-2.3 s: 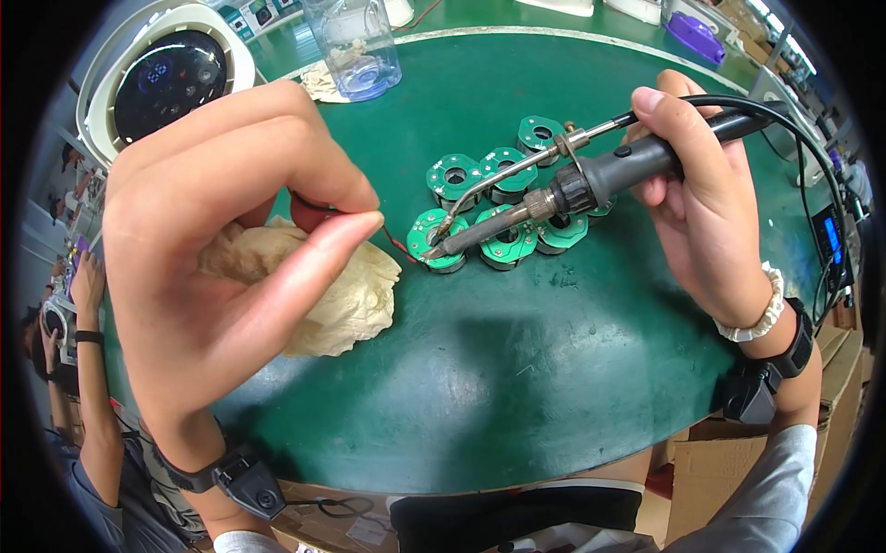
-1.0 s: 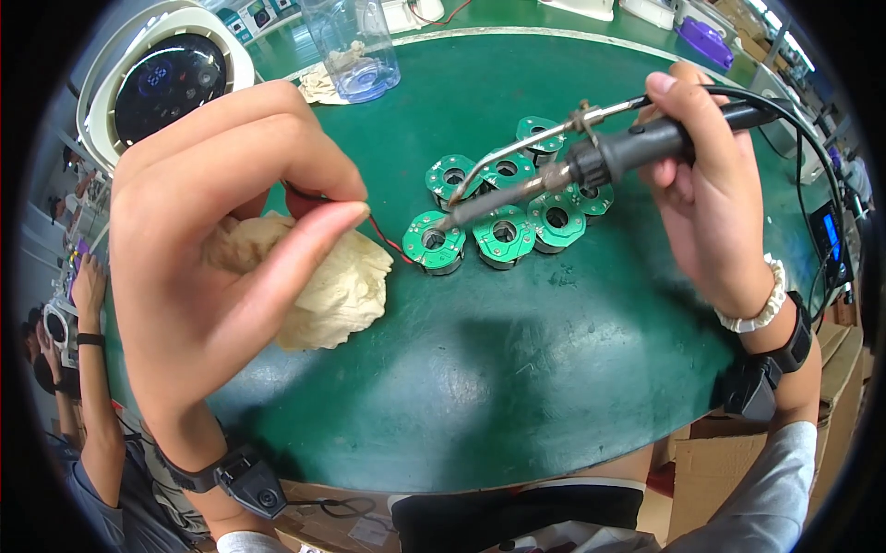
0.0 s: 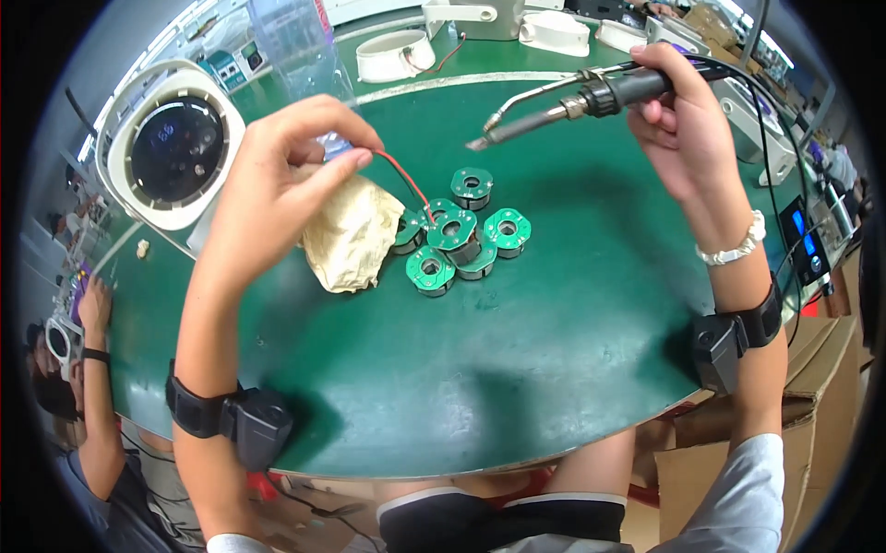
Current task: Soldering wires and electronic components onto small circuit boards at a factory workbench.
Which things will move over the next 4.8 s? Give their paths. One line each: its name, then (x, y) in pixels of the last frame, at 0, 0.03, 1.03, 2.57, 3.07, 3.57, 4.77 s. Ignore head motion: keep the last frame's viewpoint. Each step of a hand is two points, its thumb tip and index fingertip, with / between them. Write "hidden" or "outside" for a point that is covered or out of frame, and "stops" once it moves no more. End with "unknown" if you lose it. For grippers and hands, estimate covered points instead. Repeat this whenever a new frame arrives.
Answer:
soldering iron: (609, 94) (613, 97) (588, 142) (586, 137) (584, 137) hidden (605, 118)
cream cloth rag: (349, 232) (351, 232) (377, 236) (368, 221) (364, 224) (373, 223) (359, 221)
red and black wire: (404, 176) (406, 175) (419, 182) (421, 185) (417, 186) (422, 189) (405, 184)
left hand: (356, 157)/(368, 153) (357, 155)/(370, 150) (390, 151)/(418, 137) (380, 151)/(422, 138) (371, 141)/(419, 130) (378, 150)/(429, 143) (363, 156)/(405, 146)
right hand: (641, 49)/(653, 83) (641, 47)/(656, 84) (617, 67)/(613, 89) (615, 67)/(617, 94) (611, 68)/(617, 96) unknown

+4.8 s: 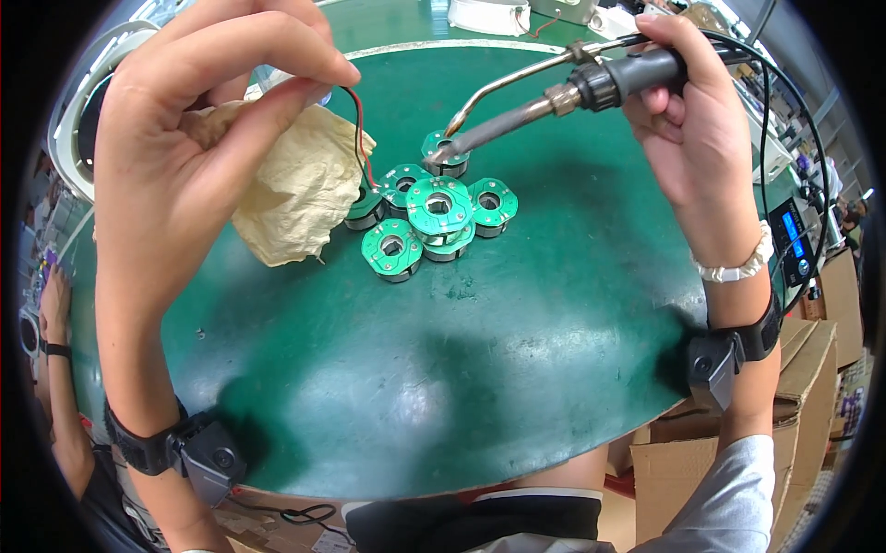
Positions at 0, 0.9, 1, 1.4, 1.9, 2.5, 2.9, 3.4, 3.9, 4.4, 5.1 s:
soldering iron: (609, 83) (619, 38) (608, 38) (607, 56) (507, 231) (555, 368) (798, 407) (698, 146) (658, 123) (662, 123) (688, 118)
cream cloth rag: (296, 182) (491, 511) (461, 471) outside (72, 161) hidden hidden outside outside outside outside
white fan with round black display: (79, 124) (79, 124) (79, 124) (79, 124) (139, 119) hidden outside (601, 17) (606, 21) (617, 23) (697, 61)
left hand: (308, 98)/(364, 81) (517, 530)/(537, 516) (502, 486)/(522, 466) (387, 552)/(388, 537) (90, 90)/(83, 100) unknown
right hand: (649, 19)/(655, 53) (659, 19)/(662, 40) (651, 17)/(655, 38) (649, 20)/(651, 44) (529, 116)/(576, 167) (618, 257)/(629, 226) (857, 329)/(814, 228) (702, 85)/(708, 97) (661, 68)/(674, 92) (661, 74)/(682, 96) (687, 72)/(692, 95)

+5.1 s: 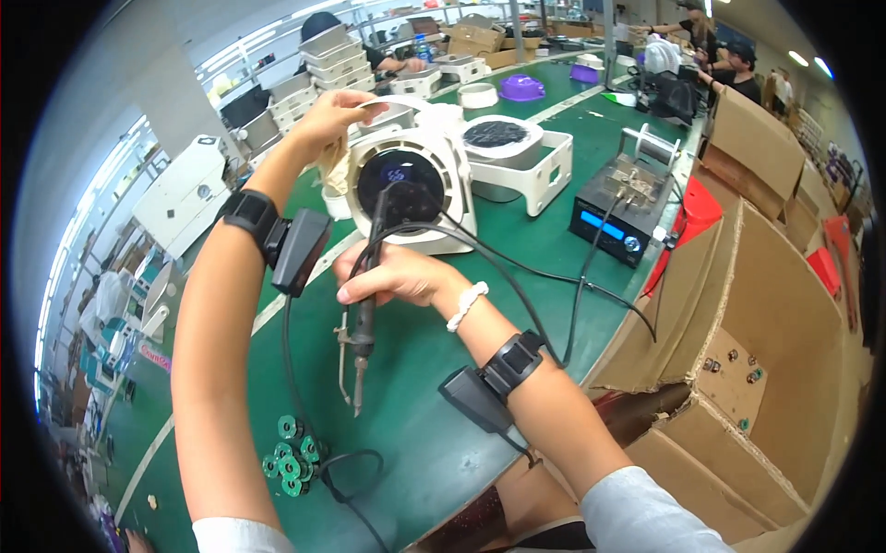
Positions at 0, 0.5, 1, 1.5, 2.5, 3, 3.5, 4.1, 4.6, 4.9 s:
soldering iron: (365, 325) (358, 334) (365, 322) (307, 353) (335, 285) (349, 268) (333, 274) (367, 244) stops
cream cloth rag: (334, 169) (316, 170) (281, 168) outside (270, 368) (301, 313) (223, 450) (291, 346) (309, 266) (249, 299)
white fan with round black display: (401, 188) (388, 195) (375, 189) stops
clear plastic water bottle: (155, 354) (155, 354) (155, 354) (155, 354) (233, 295) (297, 227) (304, 224) (304, 224) (298, 215) (239, 253)
small crumpled cream cloth: (205, 408) (205, 408) (205, 408) (205, 408) (205, 408) (205, 408) (208, 398) (305, 320) (290, 343) (290, 343)
left hand: (381, 113)/(387, 112) (365, 120)/(366, 122) (317, 118)/(315, 92) (135, 482)/(134, 479) (274, 319)/(253, 303) (306, 277)/(276, 249) (217, 411)/(199, 396) (311, 321)/(296, 275) (312, 211)/(290, 203) (250, 239)/(237, 238)
right hand: (340, 298)/(368, 290) (335, 306)/(367, 288) (336, 286)/(369, 279) (294, 307)/(326, 313) (338, 225)/(353, 245) (350, 207)/(358, 228) (337, 212)/(343, 238) (372, 182)/(376, 214) (365, 182)/(380, 218) (362, 184)/(376, 222)

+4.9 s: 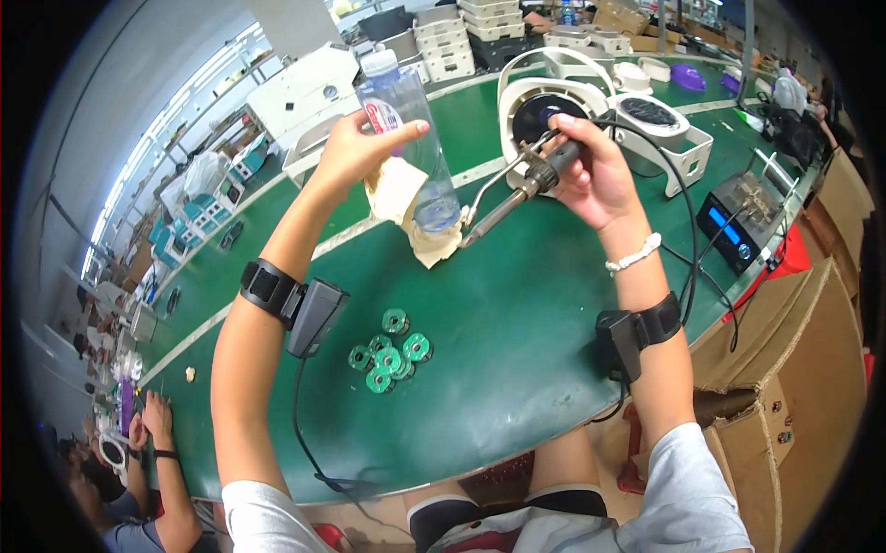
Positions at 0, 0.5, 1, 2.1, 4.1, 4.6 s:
soldering iron: (551, 167) (544, 174) (532, 179) (502, 205) (438, 212) (441, 200)
cream cloth rag: (396, 189) (409, 212) (326, 408) (347, 331) (389, 388) hidden
clear plastic water bottle: (407, 141) (400, 172) (389, 173) stops
left hand: (420, 132)/(395, 130) (414, 158)/(380, 147) (294, 359)/(303, 373) (315, 342)/(322, 342) (428, 405)/(398, 366) (431, 412)/(403, 368)
right hand: (560, 114)/(568, 150) (549, 120)/(555, 145) (533, 132)/(537, 156) (508, 153)/(519, 177) (446, 200)/(438, 198) (445, 174)/(450, 184)

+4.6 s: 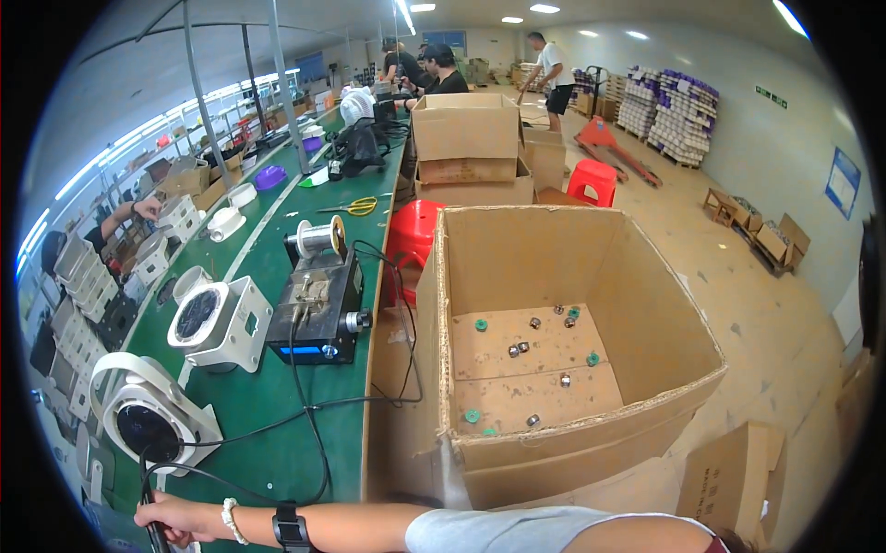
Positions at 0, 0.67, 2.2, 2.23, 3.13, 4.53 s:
soldering iron: (156, 532) (162, 535) outside outside hidden (179, 528)
left hand: outside outside outside outside (494, 321)/(485, 327) unknown
right hand: (140, 515)/(149, 515) (145, 517)/(156, 519) (155, 548)/(160, 540) outside/(159, 550) (201, 476)/(214, 488) (146, 496)/(162, 503)

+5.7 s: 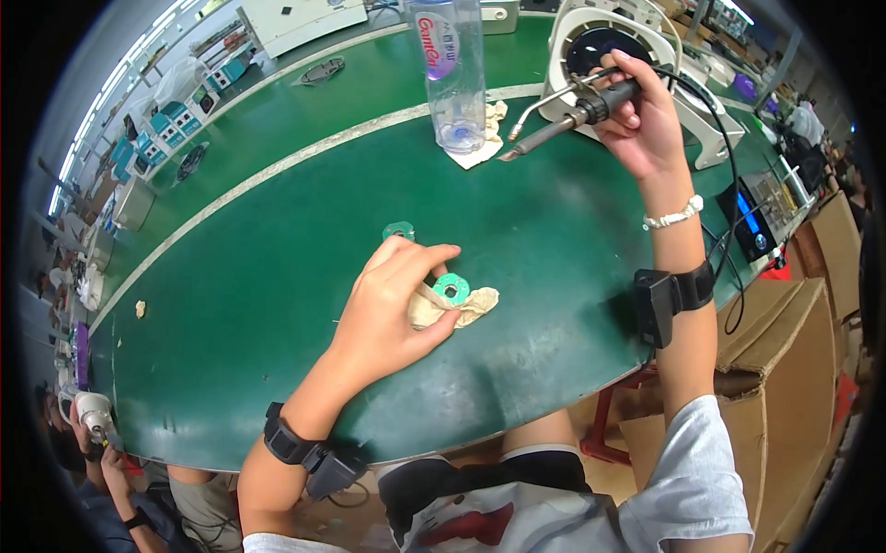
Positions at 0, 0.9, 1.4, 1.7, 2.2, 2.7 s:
soldering iron: (601, 104) (520, 87) (555, 110) (522, 148) (520, 155) (510, 167)
cream cloth rag: (450, 310) (795, 424) (345, 349) (385, 321) (371, 327) (369, 316)
round green circuit board motor: (451, 290) (821, 391) hidden hidden hidden hidden
left hand: (454, 309)/(458, 259) (781, 420)/(796, 408) (371, 288)/(348, 277) (411, 259)/(389, 244) (392, 260)/(394, 213) (343, 237)/(351, 227)
right hand: (621, 54)/(628, 84) (549, 47)/(547, 59) (591, 62)/(601, 89) (550, 90)/(567, 118) (535, 97)/(550, 120) (522, 107)/(540, 131)

